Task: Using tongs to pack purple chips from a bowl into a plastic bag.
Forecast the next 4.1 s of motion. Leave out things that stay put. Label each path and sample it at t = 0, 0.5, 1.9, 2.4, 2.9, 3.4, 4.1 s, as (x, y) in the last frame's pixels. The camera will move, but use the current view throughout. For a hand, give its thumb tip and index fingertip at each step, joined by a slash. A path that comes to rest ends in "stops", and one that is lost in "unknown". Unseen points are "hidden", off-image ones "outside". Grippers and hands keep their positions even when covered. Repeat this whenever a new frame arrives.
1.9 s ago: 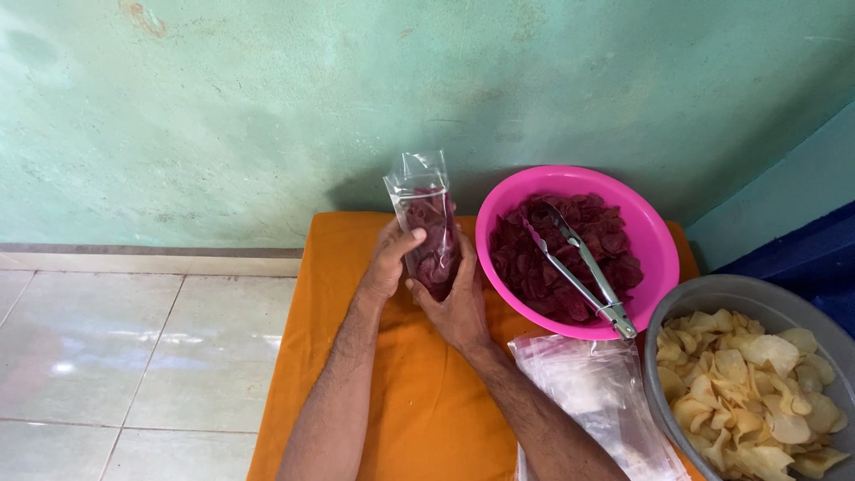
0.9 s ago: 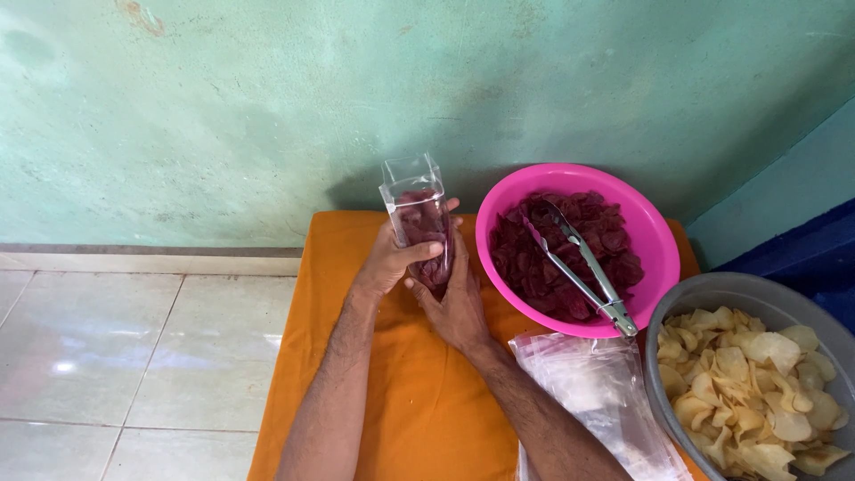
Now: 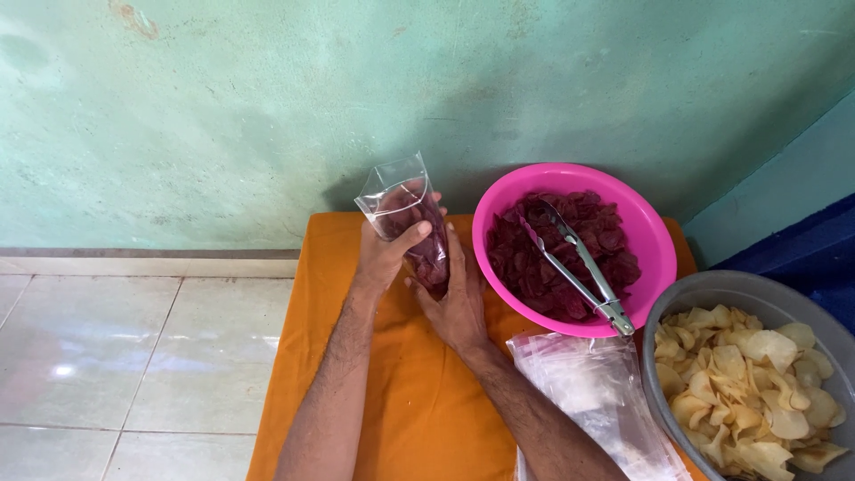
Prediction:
left hand: (431, 225)/(416, 181) (439, 219)/(423, 183) (401, 253)/(423, 188) (385, 224)/(436, 213) (403, 225)/(434, 208) (407, 228)/(426, 206) (429, 253)/(419, 207)
right hand: (406, 283)/(447, 228) (413, 278)/(454, 225) (404, 281)/(441, 236) (400, 291)/(428, 243) (398, 293)/(426, 242) (401, 286)/(436, 228) (401, 283)/(455, 224)

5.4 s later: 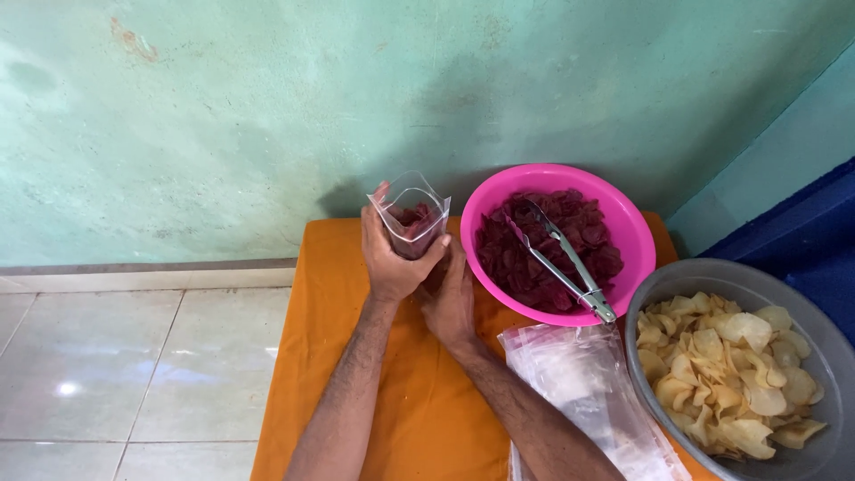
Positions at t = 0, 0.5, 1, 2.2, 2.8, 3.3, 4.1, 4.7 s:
clear plastic bag of purple chips: (412, 222) (438, 240) (435, 244) (418, 225) (417, 226) (421, 230) (437, 238) (437, 238)
metal tongs: (562, 262) (562, 262) (562, 262) (562, 262) (603, 203) (587, 219) (564, 205) (589, 214)
left hand: (451, 235)/(388, 185) (475, 246)/(413, 196) (458, 246)/(424, 213) (449, 240)/(403, 198) (448, 245)/(403, 205) (450, 247)/(408, 209) (455, 253)/(419, 210) (453, 255)/(419, 212)
right hand: (412, 281)/(443, 235) (416, 296)/(436, 248) (418, 299)/(435, 258) (506, 257)/(525, 232) (593, 217)/(590, 191) (574, 231)/(566, 210) (545, 211)/(537, 204) (579, 216)/(569, 215)

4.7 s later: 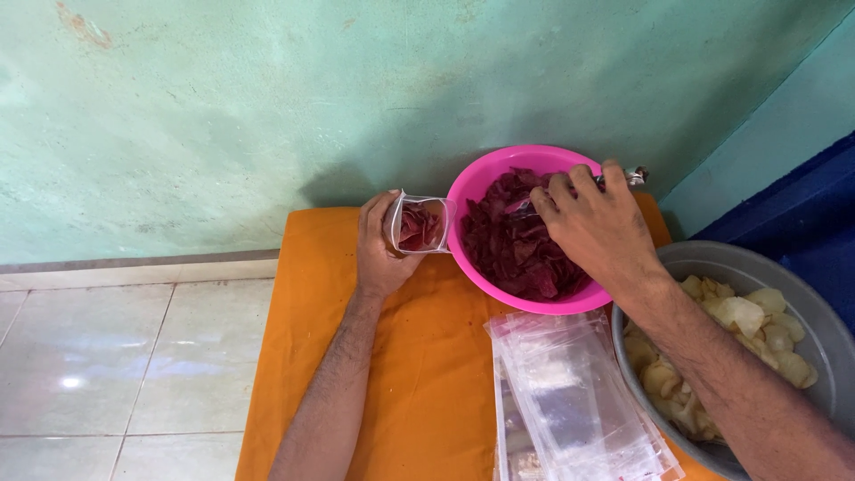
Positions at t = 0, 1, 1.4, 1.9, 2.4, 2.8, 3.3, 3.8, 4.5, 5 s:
clear plastic bag of purple chips: (419, 224) (411, 219) (426, 227) (417, 215) (404, 235) (413, 240) (412, 238) (420, 232) (429, 240) (418, 228)
metal tongs: (572, 195) (545, 222) (517, 227) (532, 220) (572, 220) (568, 212) (570, 221) (576, 215) (497, 257) (568, 227)
left hand: (436, 241)/(399, 198) (422, 233)/(383, 196) (427, 234)/(399, 197) (428, 226)/(388, 193) (434, 233)/(392, 205) (444, 245)/(395, 204) (442, 243)/(393, 204) (438, 243)/(395, 195) (436, 241)/(409, 201) (439, 236)/(388, 197)
right hand: (564, 197)/(553, 196) (535, 233)/(514, 194) (526, 236)/(503, 195) (522, 243)/(515, 196) (560, 229)/(542, 206) (560, 224)/(559, 200) (556, 236)/(566, 217) (594, 232)/(582, 189) (490, 272)/(507, 265) (582, 249)/(582, 195)

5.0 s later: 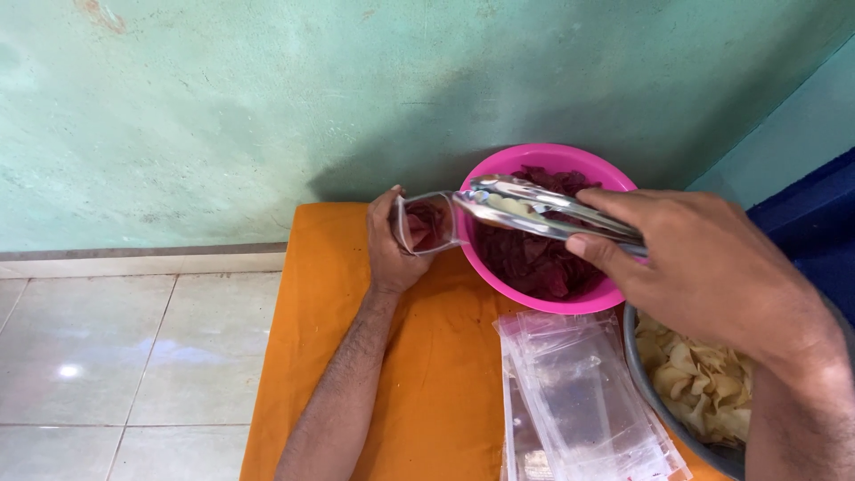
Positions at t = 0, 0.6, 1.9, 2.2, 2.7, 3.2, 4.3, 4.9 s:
clear plastic bag of purple chips: (425, 223) (403, 197) (410, 199) (405, 198) (406, 199) (403, 197) (406, 197) (412, 198)
metal tongs: (581, 222) (594, 201) (627, 192) (606, 180) (599, 187) (596, 194) (580, 194) (584, 168)
right hand: (593, 246)/(594, 192) (585, 222)/(581, 194) (626, 213)/(631, 183) (600, 181)/(586, 166) (591, 198)/(585, 180) (585, 193)/(573, 187) (570, 213)/(584, 213) (586, 186)/(578, 154)

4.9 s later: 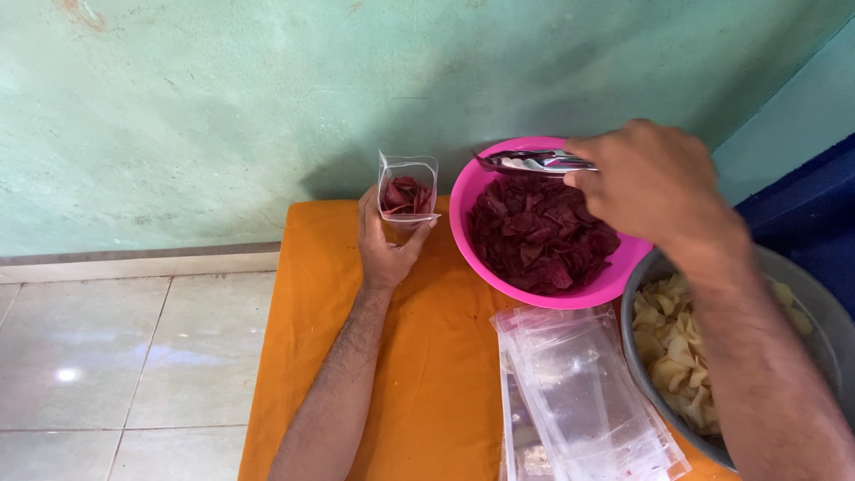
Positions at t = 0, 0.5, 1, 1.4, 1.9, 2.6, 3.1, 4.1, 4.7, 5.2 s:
clear plastic bag of purple chips: (407, 196) (428, 208) (440, 207) (389, 186) (388, 194) (412, 186) (431, 185) (436, 194) stops
metal tongs: (581, 163) (537, 219) (517, 225) (596, 173) (600, 190) (584, 208) (595, 206) (611, 189) (533, 213) (541, 207)
left hand: (433, 221)/(388, 182) (428, 225)/(398, 185) (436, 228)/(411, 187) (415, 216)/(371, 185) (438, 218)/(383, 189) (440, 221)/(399, 186) (436, 227)/(406, 187) (422, 226)/(403, 182) stops
right hand: (583, 181)/(575, 149) (547, 232)/(530, 206) (515, 233)/(519, 236) (598, 196)/(599, 162) (588, 213)/(587, 175) (576, 216)/(572, 208) (592, 228)/(589, 188) (623, 202)/(616, 164) (534, 210)/(522, 181) (544, 201)/(531, 168)

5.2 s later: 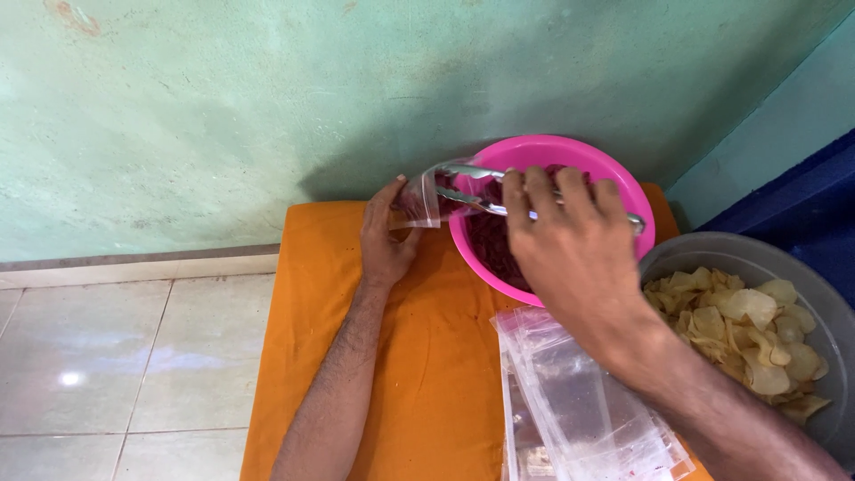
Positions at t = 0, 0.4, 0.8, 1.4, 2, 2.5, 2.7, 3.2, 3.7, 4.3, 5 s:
clear plastic bag of purple chips: (433, 195) (373, 172) (400, 182) stops
metal tongs: (537, 203) (616, 201) (609, 208) (613, 203) (604, 208) (585, 241) (606, 210) (661, 263) (595, 246) (631, 208) (625, 205)
left hand: (421, 227)/(402, 182) (403, 211)/(372, 179) (442, 224)/(401, 189) (433, 223)/(397, 182) (440, 222)/(402, 189) (440, 224)/(402, 191) (441, 223)/(402, 188) (436, 223)/(402, 185) (434, 223)/(402, 186) (433, 223)/(403, 187) (435, 221)/(396, 180)
right hand: (540, 197)/(526, 164) (612, 220)/(615, 199) (593, 234)/(596, 209) (604, 227)/(601, 184) (589, 220)/(577, 193) (569, 269)/(569, 234) (591, 236)/(589, 189) (681, 289)/(642, 241) (601, 247)/(576, 225) (639, 213)/(626, 185) (634, 206)/(621, 200)

